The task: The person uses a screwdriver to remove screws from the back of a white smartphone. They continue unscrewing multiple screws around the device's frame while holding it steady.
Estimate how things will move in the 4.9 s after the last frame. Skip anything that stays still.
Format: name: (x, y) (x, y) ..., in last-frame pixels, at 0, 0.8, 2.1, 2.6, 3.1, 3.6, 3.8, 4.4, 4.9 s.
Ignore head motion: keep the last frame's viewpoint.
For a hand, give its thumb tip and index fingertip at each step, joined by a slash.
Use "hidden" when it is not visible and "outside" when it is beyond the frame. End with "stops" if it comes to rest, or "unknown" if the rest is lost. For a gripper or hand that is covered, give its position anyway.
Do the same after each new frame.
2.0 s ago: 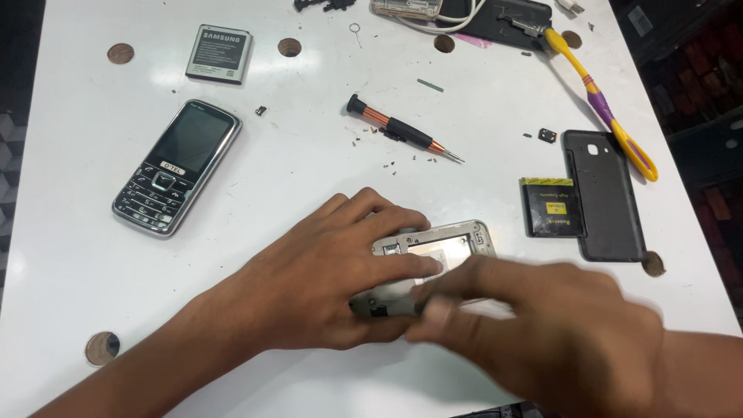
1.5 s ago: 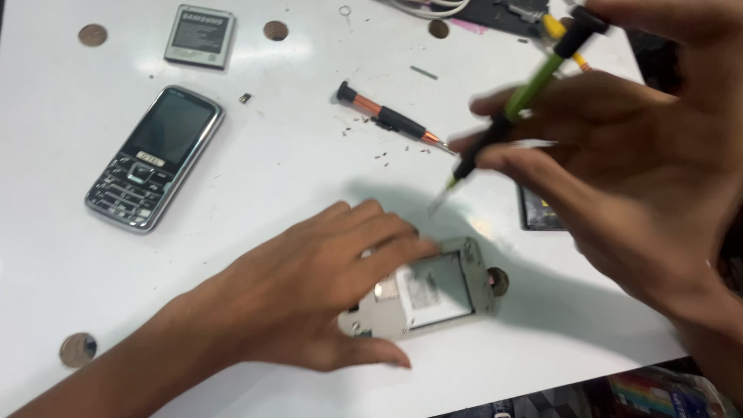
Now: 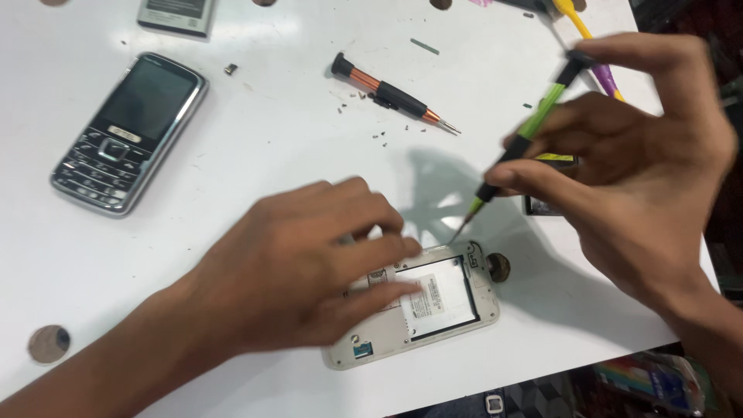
white smartphone with back cover off: (406, 304) (406, 298) (355, 304) (344, 304) (344, 302) (345, 304) (344, 304) (342, 303) (344, 309)
green and black screwdriver: (522, 139) (576, 188) (547, 195) (493, 121) (477, 132) (474, 137) (473, 136) (472, 137) (511, 138)
left hand: (405, 298)/(400, 257) (411, 334)/(410, 274) (390, 311)/(360, 267) (384, 297)/(349, 268) (389, 297)/(350, 267) (378, 252)/(343, 252) (381, 257)/(349, 254) (390, 275)/(402, 238) (391, 283)/(393, 232)
right hand: (505, 157)/(576, 65) (543, 218)/(588, 137) (523, 219)/(569, 133) (493, 140)/(538, 42) (485, 149)/(519, 64) (481, 155)/(513, 65) (477, 153)/(510, 64) (474, 152)/(512, 56) (502, 157)/(524, 104)

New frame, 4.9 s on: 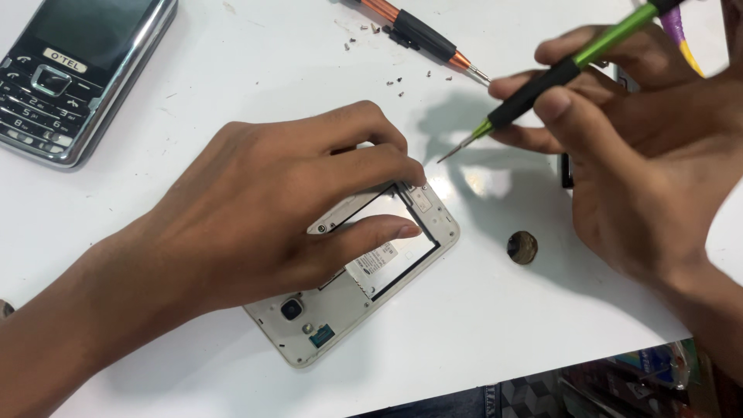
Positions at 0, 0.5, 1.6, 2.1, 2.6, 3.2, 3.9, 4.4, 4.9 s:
white smartphone with back cover off: (348, 265) (344, 264) (355, 264) (348, 251) (343, 250) (347, 250) (344, 254) stops
green and black screwdriver: (563, 72) (573, 107) (496, 138) (516, 143) (512, 140) (520, 114) (516, 120) (508, 144) (507, 124)
left hand: (404, 238)/(410, 181) (397, 241)/(406, 190) (406, 235)/(408, 209) (385, 216)/(397, 203) (387, 219)/(395, 203) (392, 211)/(392, 202) (385, 208)/(377, 208) (387, 214)/(389, 211) (384, 214)/(392, 201)
right hand: (548, 97)/(587, 26) (537, 138)/(575, 75) (406, 196)/(433, 104) (493, 198)/(486, 153) (478, 192)/(573, 41) (527, 190)/(607, 83) (473, 180)/(558, 30) (490, 184)/(548, 61) (474, 191)/(561, 56)

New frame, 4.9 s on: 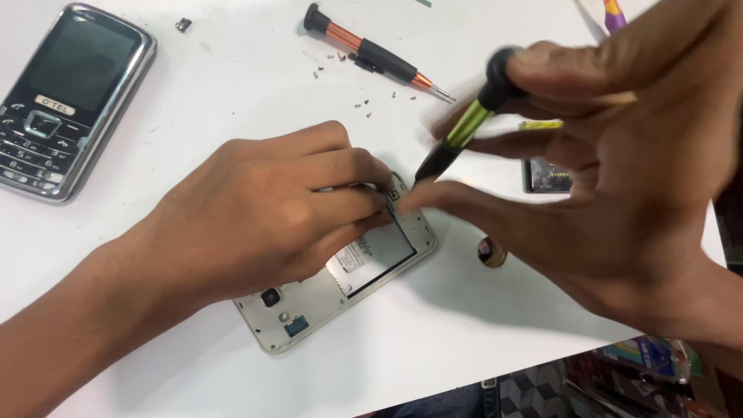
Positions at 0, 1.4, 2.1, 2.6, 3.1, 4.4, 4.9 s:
green and black screwdriver: (464, 128) (485, 168) (482, 146) (490, 87) (510, 9) (534, 92) (488, 88)
left hand: (368, 218)/(374, 206) (362, 234)/(378, 214) (376, 223)/(368, 213) (382, 228)/(378, 215) (382, 230)/(380, 215) (353, 216)/(353, 207) (349, 215)/(349, 202)
right hand: (445, 190)/(498, 67) (464, 187)/(446, 152) (443, 179)/(428, 131) (503, 156)/(503, 121) (537, 62)/(546, 35) (492, 159)/(488, 88) (461, 130)/(491, 79)

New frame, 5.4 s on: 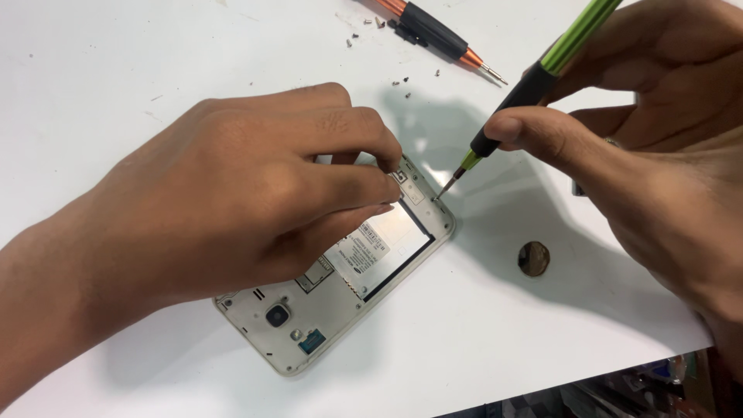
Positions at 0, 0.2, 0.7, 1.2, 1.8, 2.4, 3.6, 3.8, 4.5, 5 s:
white smartphone with back cover off: (334, 261) (335, 263) (333, 262) (329, 262) (324, 262) (330, 264) (319, 271) (322, 269) (328, 270) (334, 270)
green and black screwdriver: (542, 74) (541, 75) (538, 71) (544, 70) (557, 97) (540, 197) (524, 158) (521, 185) (530, 162) (526, 184)
left hand: (368, 219)/(375, 204) (365, 222)/(376, 201) (366, 221)/(370, 201) (361, 219)/(362, 199) (372, 231)/(391, 229) (344, 240)/(413, 220) (345, 230)/(407, 231) (365, 216)/(410, 223) (352, 221)/(380, 233) (359, 215)/(417, 225)
right hand: (505, 120)/(547, 54) (504, 120)/(549, 49) (474, 124)/(495, 80) (502, 132)/(495, 127) (476, 170)/(484, 120) (483, 229)/(471, 171) (503, 262)/(520, 174) (480, 237)/(468, 180) (478, 213)/(684, 77) (450, 223)/(578, 32)

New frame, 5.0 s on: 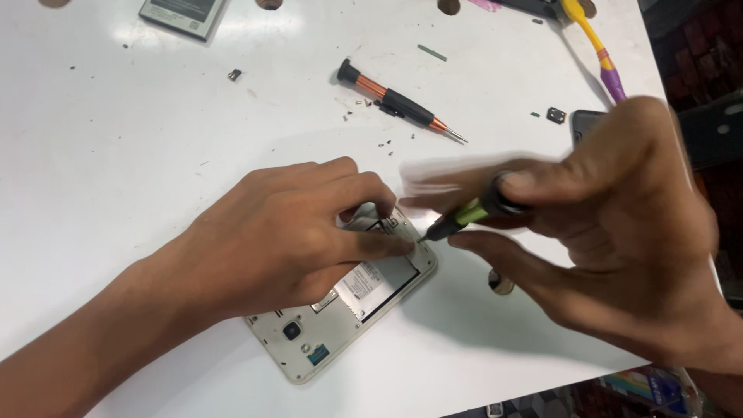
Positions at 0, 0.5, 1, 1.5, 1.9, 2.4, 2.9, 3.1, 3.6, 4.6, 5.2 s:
white smartphone with back cover off: (339, 290) (333, 290) (331, 289) (332, 290) (335, 289) (337, 287) (335, 287) (334, 287) (330, 279) stops
green and black screwdriver: (468, 215) (485, 200) (466, 212) (471, 217) (485, 198) (502, 89) (480, 87) (501, 69) (478, 126) (466, 138) (503, 112)
left hand: (359, 245)/(405, 252) (364, 246)/(398, 259) (359, 248)/(399, 255) (358, 248)/(400, 258) (357, 245)/(397, 255) (362, 241)/(406, 248) (362, 242)/(405, 247) (362, 241)/(406, 248) (345, 225)/(394, 233) stops
right hand: (425, 245)/(479, 132) (483, 269)/(528, 191) (490, 273)/(509, 248) (452, 265)/(471, 191) (512, 199)/(497, 200) (488, 124)/(558, 61) (470, 111)/(577, 26) (501, 76)/outside (494, 131)/(508, 47) (482, 144)/(493, 61) (503, 118)/(518, 111)

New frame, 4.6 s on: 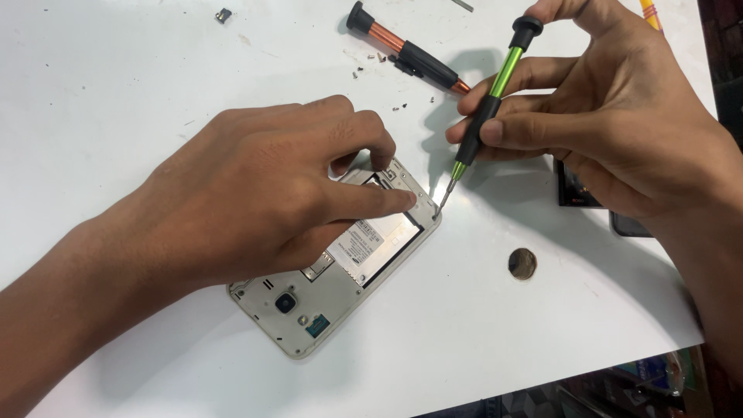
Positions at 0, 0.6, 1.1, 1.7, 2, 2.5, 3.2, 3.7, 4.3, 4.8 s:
white smartphone with back cover off: (334, 255) (333, 256) (332, 257) (330, 257) (328, 256) (327, 257) (314, 253) (322, 254) stops
green and black screwdriver: (489, 107) (534, 75) (576, 135) (535, 173) (519, 172) (543, 184) (493, 201) (511, 184) (495, 174) (494, 200)
left hand: (352, 204)/(408, 203) (348, 201)/(405, 204) (348, 201)/(397, 207) (353, 195)/(386, 203) (353, 193)/(386, 202) (336, 198)/(390, 202) (339, 210)/(382, 202) (336, 207)/(389, 206) (346, 203)/(387, 204) (344, 194)/(392, 201)
right hand: (507, 113)/(526, 16) (535, 81)/(552, 74) (505, 188)/(530, 136) (478, 224)/(491, 173) (548, 148)/(470, 189) (540, 210)/(510, 192) (511, 259)/(487, 211) (476, 198)/(501, 151) (462, 242)/(474, 148) (488, 220)/(480, 195)

